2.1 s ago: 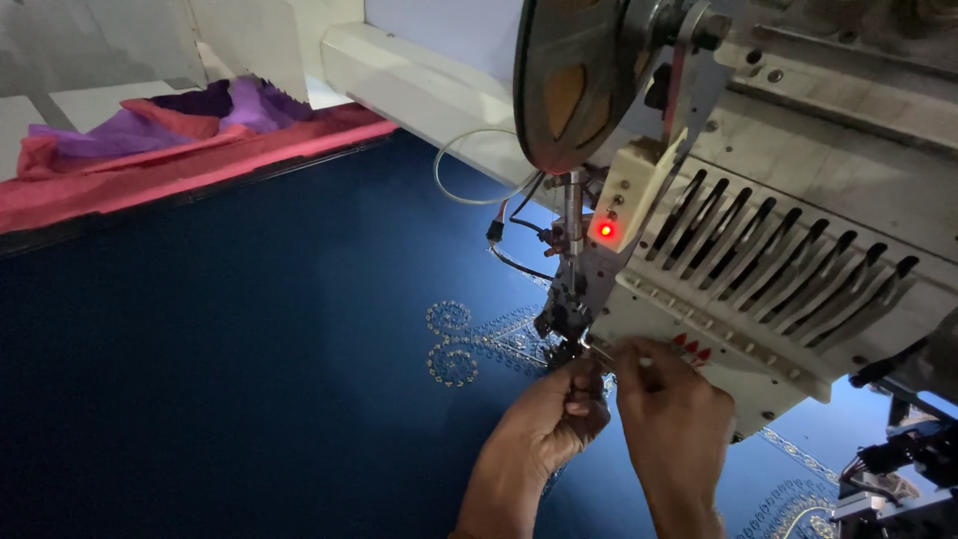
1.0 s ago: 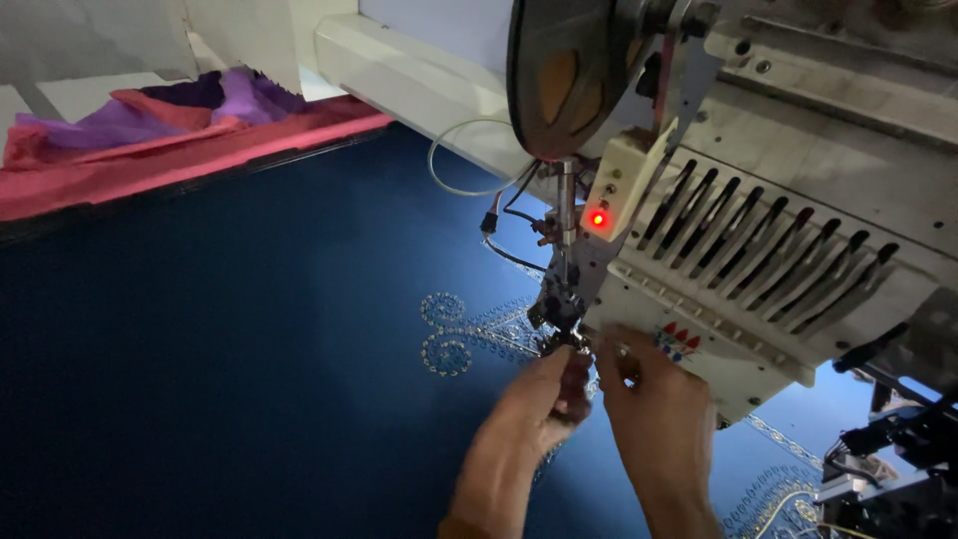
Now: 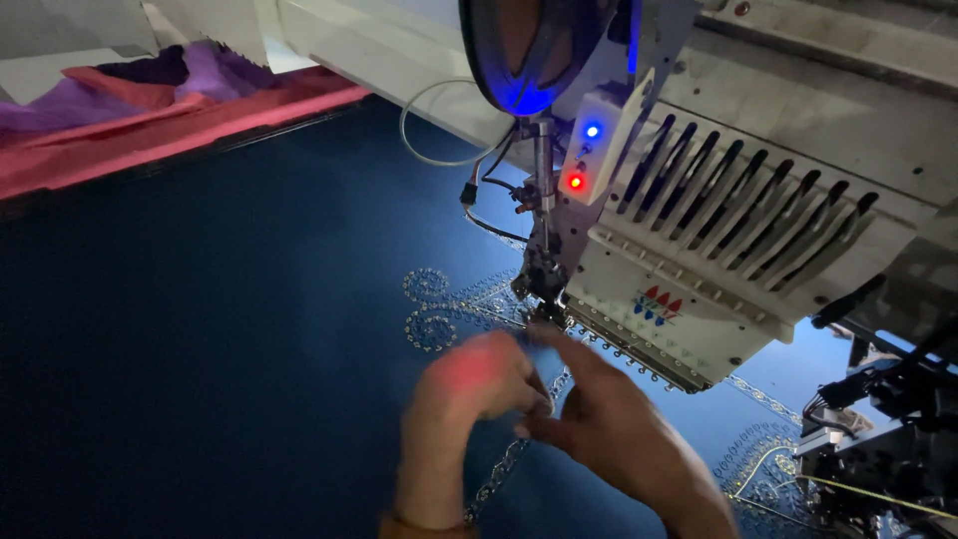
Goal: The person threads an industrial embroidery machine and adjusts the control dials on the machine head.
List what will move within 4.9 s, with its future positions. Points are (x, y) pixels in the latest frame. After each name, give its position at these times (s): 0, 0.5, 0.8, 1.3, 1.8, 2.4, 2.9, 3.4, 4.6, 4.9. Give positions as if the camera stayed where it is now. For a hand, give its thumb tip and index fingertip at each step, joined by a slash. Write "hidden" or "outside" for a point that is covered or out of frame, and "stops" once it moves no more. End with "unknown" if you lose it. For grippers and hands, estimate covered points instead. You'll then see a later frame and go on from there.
thin embroidery thread: hidden hidden (550, 388) (546, 358) (555, 357) (551, 354) (556, 345) (563, 336) (572, 334) (572, 336)
left hand: (531, 410)/(530, 418) (558, 358)/(564, 355) (525, 397)/(515, 399) (541, 340)/(539, 345) (558, 322)/(544, 386) (544, 341)/(549, 349) (552, 330)/(554, 340) (550, 312)/(559, 313) (554, 333)/(565, 313) (554, 334)/(562, 313)
right hand: (517, 430)/(530, 326) (531, 487)/(516, 494) (507, 414)/(518, 352) (556, 363)/(544, 363) (569, 367)/(553, 361) (559, 357)/(551, 361) (564, 353)/(556, 361) (579, 344)/(565, 353) (581, 346)/(577, 344) (581, 346)/(578, 346)

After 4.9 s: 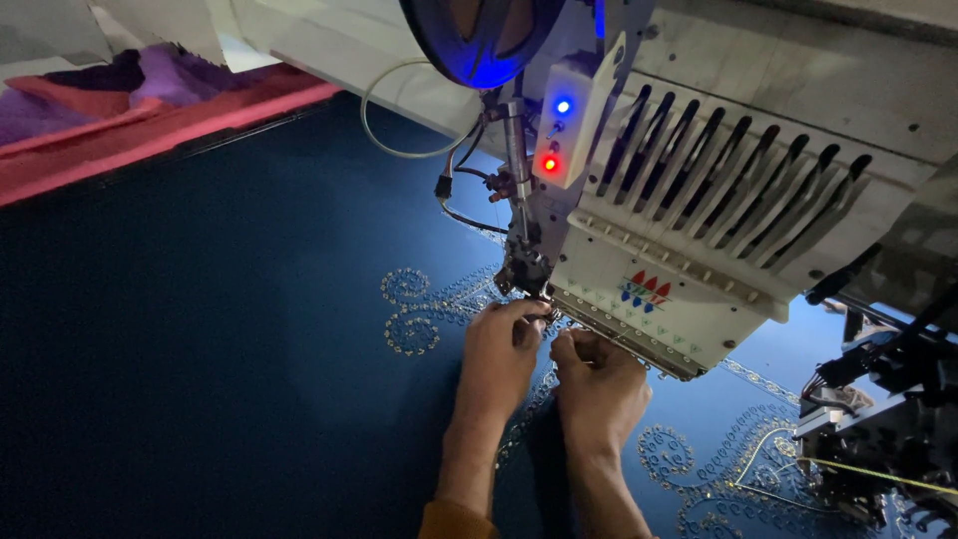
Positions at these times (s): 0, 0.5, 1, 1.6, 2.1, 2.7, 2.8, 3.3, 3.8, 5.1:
thin embroidery thread: (557, 326) (535, 338) (513, 358) (532, 345) stops
left hand: (539, 325)/(546, 303) (535, 335)/(537, 328) (513, 344)/(521, 338) (516, 306)/(523, 384) (517, 331)/(519, 345) (499, 305)/(512, 339) (521, 303)/(521, 362) (510, 330)/(515, 337) (533, 323)/(531, 352) (524, 322)/(526, 335)
right hand: (566, 337)/(564, 337) (506, 420)/(517, 418) (517, 375)/(506, 378) (541, 343)/(536, 353) (540, 344)/(536, 355) (542, 348)/(538, 359) stops

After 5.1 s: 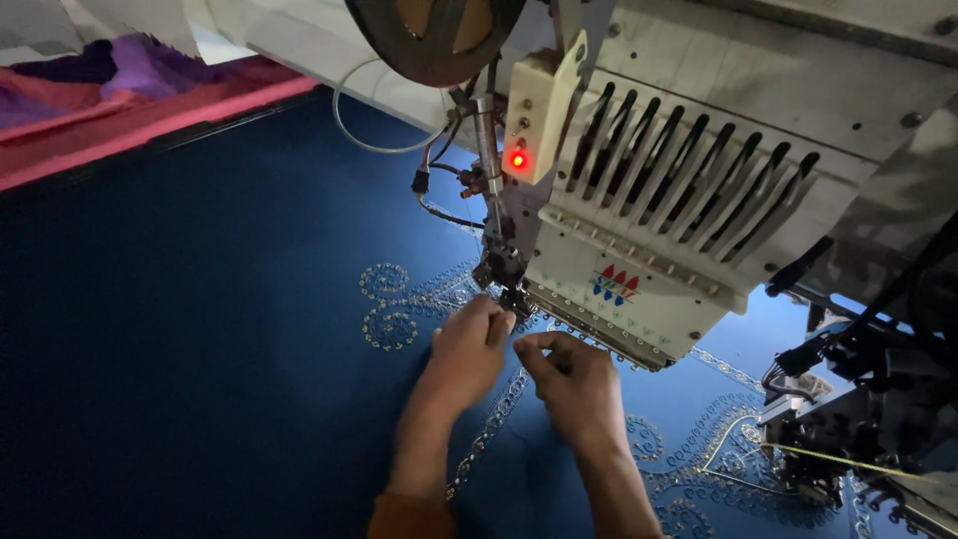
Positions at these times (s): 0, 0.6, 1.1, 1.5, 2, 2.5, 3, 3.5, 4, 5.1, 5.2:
thin embroidery thread: (516, 335) (533, 322) stops
left hand: (506, 314)/(508, 326) (511, 319)/(520, 301) (515, 330)/(528, 297) stops
right hand: (519, 343)/(514, 353) (539, 328)/(542, 334) (542, 328)/(542, 333) (544, 329)/(545, 335) (542, 331)/(542, 339) stops

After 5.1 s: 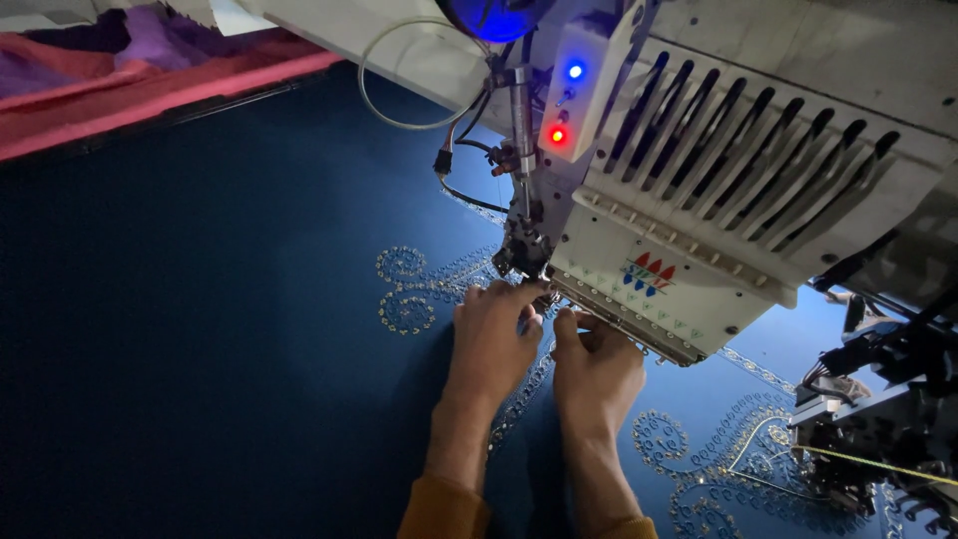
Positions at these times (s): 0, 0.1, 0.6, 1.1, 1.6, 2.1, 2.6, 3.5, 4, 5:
thin embroidery thread: (560, 308) (561, 307) (560, 306) (559, 308) (561, 305) (560, 303) (562, 303) (558, 304) (559, 310) (472, 272)
left hand: (540, 322)/(547, 287) (538, 321)/(549, 287) (534, 323)/(550, 293) (532, 328)/(546, 300) (541, 306)/(544, 300) (542, 303)/(546, 292) (551, 306)/(542, 298) (543, 303)/(545, 293) (540, 316)/(542, 304) (417, 262)/(426, 263)
right hand: (567, 314)/(555, 325) (567, 313)/(557, 324) (566, 312)/(560, 321) (566, 316)/(560, 325) (573, 312)/(553, 338) (575, 307)/(558, 324) (577, 308)/(559, 326) (576, 311)/(557, 324) (581, 318)/(561, 336) (566, 330)/(562, 304)

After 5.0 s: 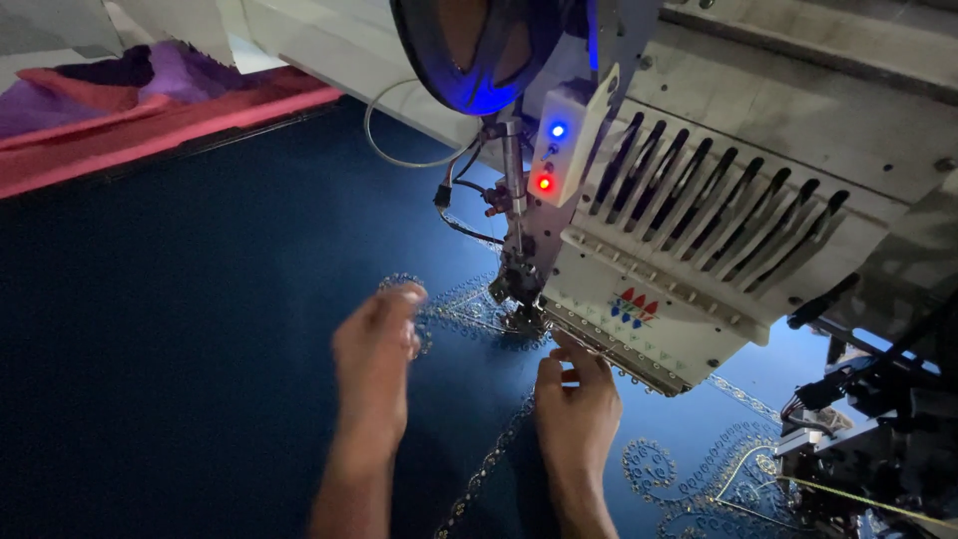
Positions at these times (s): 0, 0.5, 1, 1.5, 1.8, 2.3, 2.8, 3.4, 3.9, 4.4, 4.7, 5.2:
thin embroidery thread: (467, 307) (475, 316) (437, 316) (445, 312) (445, 308) (451, 313) (491, 375) (529, 390) (525, 401) (537, 387) hidden hidden
left hand: (414, 298)/(423, 298) (425, 314)/(447, 303) (334, 295)/(325, 307) (354, 293)/(358, 301) (348, 287)/(355, 295) (363, 291)/(376, 303) (455, 385)/(475, 407) (517, 424)/(508, 448) (510, 433)/(513, 455) (521, 401)/(524, 430) (516, 403)/(514, 432) (527, 425)/(530, 442)
right hand: (557, 363)/(555, 336) (547, 365)/(552, 332) (533, 374)/(547, 339) (552, 366)/(544, 337) (557, 368)/(550, 346) (540, 358)/(539, 342) (520, 352)/(530, 356) (548, 352)/(551, 367) (547, 358)/(557, 375) (591, 328)/(567, 327) (592, 324)/(574, 302) (561, 353)/(550, 325)

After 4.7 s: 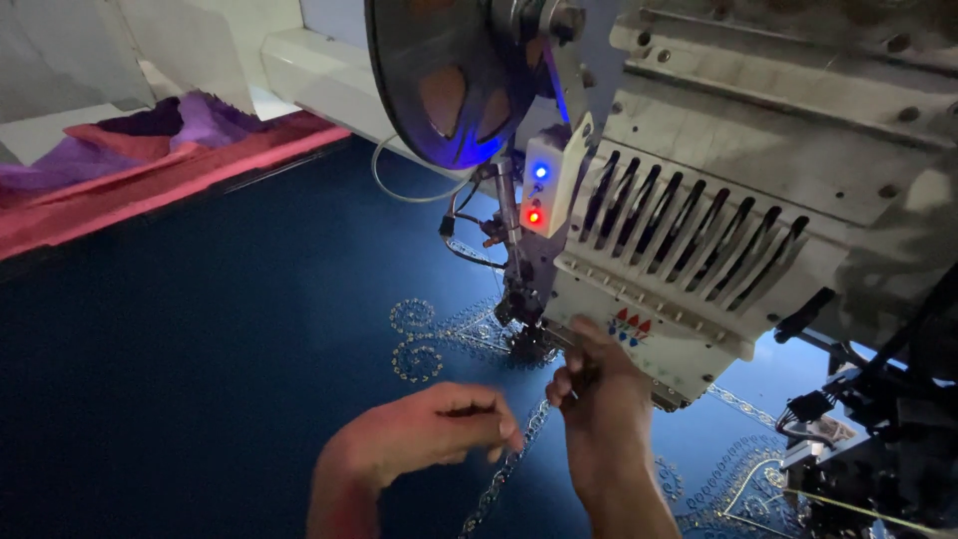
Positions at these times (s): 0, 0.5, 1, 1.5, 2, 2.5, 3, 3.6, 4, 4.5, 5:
left hand: (515, 420)/(515, 448) (528, 441)/(532, 458) outside unknown
right hand: (590, 341)/(574, 319) (562, 370)/(552, 342) outside unknown

